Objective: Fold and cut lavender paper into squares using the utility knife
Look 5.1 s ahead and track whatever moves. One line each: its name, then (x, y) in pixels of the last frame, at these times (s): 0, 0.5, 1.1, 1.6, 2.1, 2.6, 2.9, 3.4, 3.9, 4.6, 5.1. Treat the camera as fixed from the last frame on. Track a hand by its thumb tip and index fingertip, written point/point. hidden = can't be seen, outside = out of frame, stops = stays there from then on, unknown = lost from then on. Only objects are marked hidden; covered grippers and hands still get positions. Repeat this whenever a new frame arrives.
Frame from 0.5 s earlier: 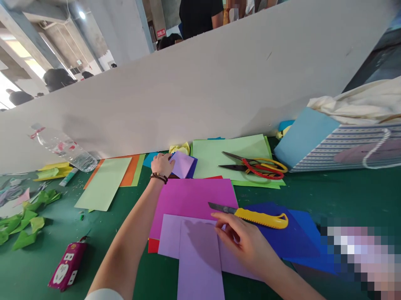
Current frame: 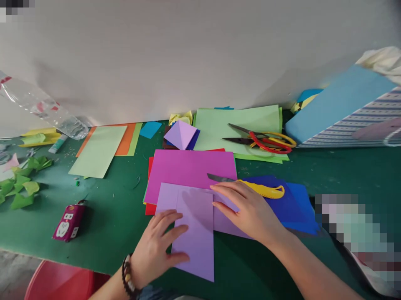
wide lavender paper sheet: (194, 232) (178, 233) (210, 267) (184, 259) (183, 257) (185, 263) (184, 256) (180, 251) (171, 240) (172, 244) (196, 233)
left hand: (191, 257)/(190, 228) (162, 265)/(172, 259) (168, 251)/(171, 257) outside/(202, 275) (192, 284)/(194, 290) (195, 293)/(195, 293) (190, 287)/(190, 278) (188, 284)/(194, 286) (162, 255)/(160, 250) (156, 248)/(158, 243) (159, 262)/(160, 228)
right hand: (218, 199)/(211, 189) (227, 232)/(213, 217) (254, 276)/(237, 268) (226, 275)/(208, 270) (227, 266)/(215, 263) (229, 268)/(216, 259) (224, 266)/(216, 254) (226, 253)/(217, 236) (217, 251)/(209, 249) (208, 248)/(202, 242) (234, 222)/(240, 220)

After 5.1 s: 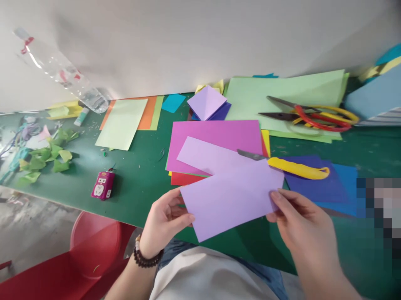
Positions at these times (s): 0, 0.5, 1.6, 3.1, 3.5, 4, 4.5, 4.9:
wide lavender paper sheet: (229, 197) (224, 209) (217, 221) (212, 212) stops
left hand: (196, 217)/(191, 191) (195, 216)/(198, 192) (225, 259)/(222, 221) (216, 234)/(228, 222) (216, 233)/(228, 222) (216, 232)/(228, 222) stops
right hand: (269, 192)/(272, 191) (249, 184)/(250, 182) (249, 230)/(236, 218) (246, 236)/(241, 218) (246, 236)/(241, 215) stops

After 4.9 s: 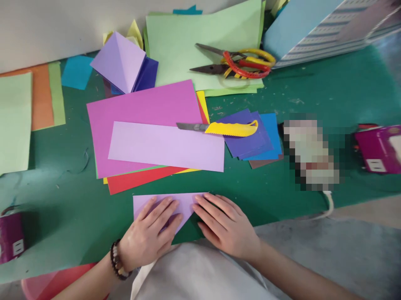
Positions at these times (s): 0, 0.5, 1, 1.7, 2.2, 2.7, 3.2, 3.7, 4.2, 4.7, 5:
right hand: (201, 222)/(192, 206) (201, 223)/(193, 209) (200, 221)/(192, 208) (203, 221)/(192, 208) (214, 210)/(202, 200) (228, 207)/(215, 191) (222, 206)/(208, 193) (205, 216)/(194, 207) (203, 216)/(195, 206) (209, 215)/(200, 204) (202, 210)/(193, 209)

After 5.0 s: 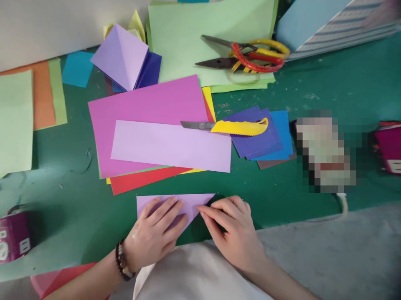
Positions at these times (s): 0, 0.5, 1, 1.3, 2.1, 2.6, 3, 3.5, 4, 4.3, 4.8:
right hand: (207, 212)/(198, 211) (210, 207)/(203, 202) (212, 203)/(202, 197) (220, 199)/(212, 194) (215, 196)/(213, 201) (205, 207)/(204, 212) (198, 216)/(200, 221) (195, 223)/(196, 229) (183, 235)/(187, 243) (177, 252)/(177, 255) (216, 196)/(214, 198)

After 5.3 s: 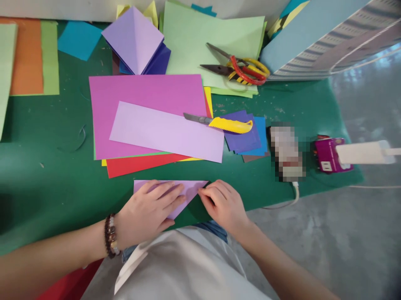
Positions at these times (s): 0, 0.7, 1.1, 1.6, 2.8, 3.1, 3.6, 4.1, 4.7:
wide lavender paper sheet: (168, 197) (169, 199) (168, 200) (167, 196) (167, 195) (164, 200) (158, 211) (184, 212) (184, 210)
left hand: (177, 221)/(187, 197) (175, 241)/(185, 199) (179, 252)/(185, 199) (175, 214)/(185, 197) (178, 224)/(185, 199) (169, 220)/(185, 211) (163, 232)/(173, 231) (173, 231)/(181, 224) (172, 222)/(174, 218)
right hand: (203, 192)/(201, 198) (174, 223)/(177, 230) (185, 221)/(183, 224) (211, 181)/(211, 184) (220, 190)/(219, 180) (213, 200)/(210, 188) (211, 213)/(204, 215) (207, 217)/(194, 219) (208, 218)/(195, 214)

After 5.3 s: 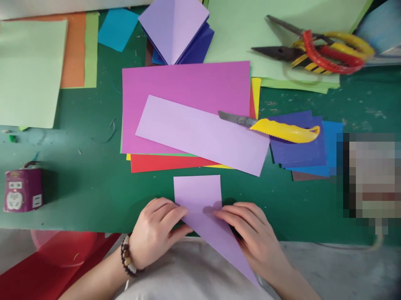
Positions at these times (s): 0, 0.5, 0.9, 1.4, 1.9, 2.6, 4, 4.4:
wide lavender paper sheet: (204, 213) (202, 211) (202, 200) (202, 198) (201, 196) stops
left hand: (193, 225)/(189, 215) (192, 222)/(188, 212) (189, 212)/(187, 211) (184, 209)/(193, 208) (186, 212)/(193, 207) (182, 211)/(200, 201) (179, 209)/(204, 197) (181, 210)/(204, 195)
right hand: (229, 223)/(215, 214) (225, 224)/(217, 219) (216, 213)/(218, 211) (214, 210)/(221, 214) (214, 208)/(222, 218) (221, 205)/(228, 196) (215, 186)/(214, 175) (213, 189)/(216, 176)

